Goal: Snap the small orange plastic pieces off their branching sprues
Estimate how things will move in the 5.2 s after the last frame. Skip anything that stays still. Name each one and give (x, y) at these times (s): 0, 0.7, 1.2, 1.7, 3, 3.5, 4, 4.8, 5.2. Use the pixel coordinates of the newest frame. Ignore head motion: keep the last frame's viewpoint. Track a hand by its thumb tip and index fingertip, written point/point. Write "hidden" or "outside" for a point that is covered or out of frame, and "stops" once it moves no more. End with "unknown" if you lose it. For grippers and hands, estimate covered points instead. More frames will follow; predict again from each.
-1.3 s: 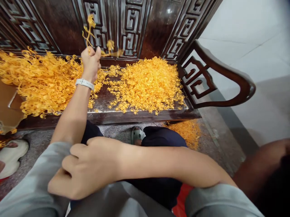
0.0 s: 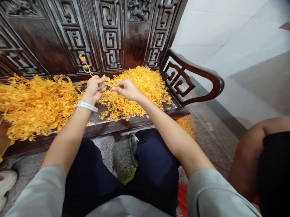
orange plastic branching sprue: (92, 74) (88, 72) (103, 74) (90, 74) (107, 80) (101, 75) (94, 70) (93, 66) (95, 68)
left hand: (109, 78)/(96, 83) (98, 78)/(85, 80) (112, 84)/(102, 85) (97, 78)/(90, 83) (109, 83)/(104, 88) unknown
right hand: (110, 89)/(116, 93) (116, 81)/(118, 77) (110, 90)/(113, 94) (109, 71)/(108, 76) (128, 70)/(126, 73) (101, 73)/(110, 81) (114, 82)/(116, 81) (109, 87)/(114, 78) (117, 78)/(120, 84)

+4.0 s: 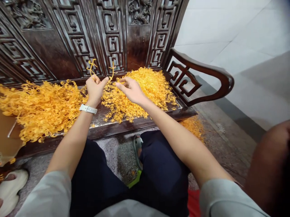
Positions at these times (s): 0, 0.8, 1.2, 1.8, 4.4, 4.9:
orange plastic branching sprue: (97, 74) (96, 70) (98, 71) hidden (110, 78) (113, 85)
left hand: (110, 79)/(99, 84) (105, 75)/(98, 83) (107, 76)/(96, 82) unknown
right hand: (116, 84)/(119, 83) (112, 89)/(116, 80) (119, 80)/(122, 86) (83, 106)/(89, 114) unknown

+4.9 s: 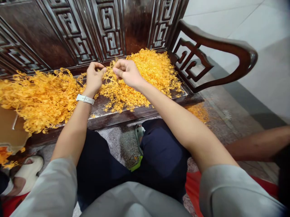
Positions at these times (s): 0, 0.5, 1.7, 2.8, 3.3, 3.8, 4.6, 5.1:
orange plastic branching sprue: (108, 71) (86, 63) (96, 64) hidden (86, 62) (96, 65) (92, 60) (110, 70)
left hand: (105, 68)/(97, 67) (82, 62)/(94, 66) (88, 52)/(103, 57) unknown
right hand: (104, 68)/(115, 73) (122, 65)/(126, 57) (114, 68)/(119, 71) (88, 57)/(91, 67) (115, 57)/(121, 61) (109, 61)/(104, 76) (111, 60)/(116, 71) (110, 69)/(117, 77)

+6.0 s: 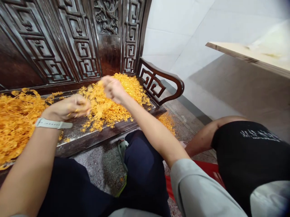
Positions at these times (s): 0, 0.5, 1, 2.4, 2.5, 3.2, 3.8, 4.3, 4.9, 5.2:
orange plastic branching sprue: (84, 101) (80, 97) (85, 99) (90, 97) (91, 101) (58, 90) (81, 96) (109, 116) (129, 119) (143, 119)
left hand: (87, 112)/(77, 115) (89, 99)/(86, 99) (98, 99)/(93, 101) (103, 101)/(100, 106) (101, 102)/(98, 108) (66, 90)/(69, 94) (89, 100)/(90, 100) (111, 119)/(110, 103) (98, 104)/(96, 100) (96, 104)/(96, 99)
right hand: (104, 76)/(109, 82) (129, 86)/(130, 87) (112, 79)/(109, 86) (108, 83)/(105, 89) (97, 97)/(99, 101) (54, 200)/(45, 214) (103, 129)/(99, 127) (111, 119)/(114, 116) (129, 117)/(130, 117) (141, 116)/(142, 117)

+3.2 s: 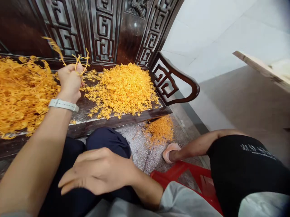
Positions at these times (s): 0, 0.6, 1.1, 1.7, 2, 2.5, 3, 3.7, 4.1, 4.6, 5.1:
orange plastic branching sprue: (75, 63) (99, 76) (125, 103) (146, 111) (159, 113) (170, 134) hidden hidden hidden hidden hidden
orange plastic branching sprue: hidden hidden hidden hidden hidden hidden hidden (69, 93) (64, 90) (74, 62) (118, 38)
left hand: (82, 65)/(86, 71) (105, 83)/(106, 83) (127, 107)/(126, 91) (115, 88)/(114, 84) (119, 87)/(117, 83) unknown
right hand: (76, 177)/(66, 189) (118, 116)/(114, 113) (130, 107)/(130, 104) (147, 109)/(146, 109) (159, 110)/(158, 112) (175, 131)/(171, 131) (144, 135)/(142, 136) (74, 96)/(77, 95) (73, 87)/(74, 89) (81, 48)/(80, 58) (120, 26)/(111, 42)

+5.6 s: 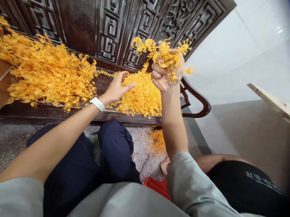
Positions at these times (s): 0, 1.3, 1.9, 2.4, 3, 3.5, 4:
orange plastic branching sprue: (164, 57) (164, 82) (149, 89) (141, 100) (152, 97) (142, 102) (132, 111)
left hand: (131, 85)/(129, 75) (120, 88)/(113, 71) (140, 98)/(139, 94) (138, 88)/(135, 91) (145, 99)/(140, 103) (136, 100)/(136, 103) (139, 92)/(133, 102)
right hand: (177, 36)/(165, 60) (161, 77)/(155, 82) (147, 90)/(151, 93) (151, 92)/(146, 94) (156, 91)/(151, 94) (145, 96)/(142, 96) (145, 102)/(142, 98)

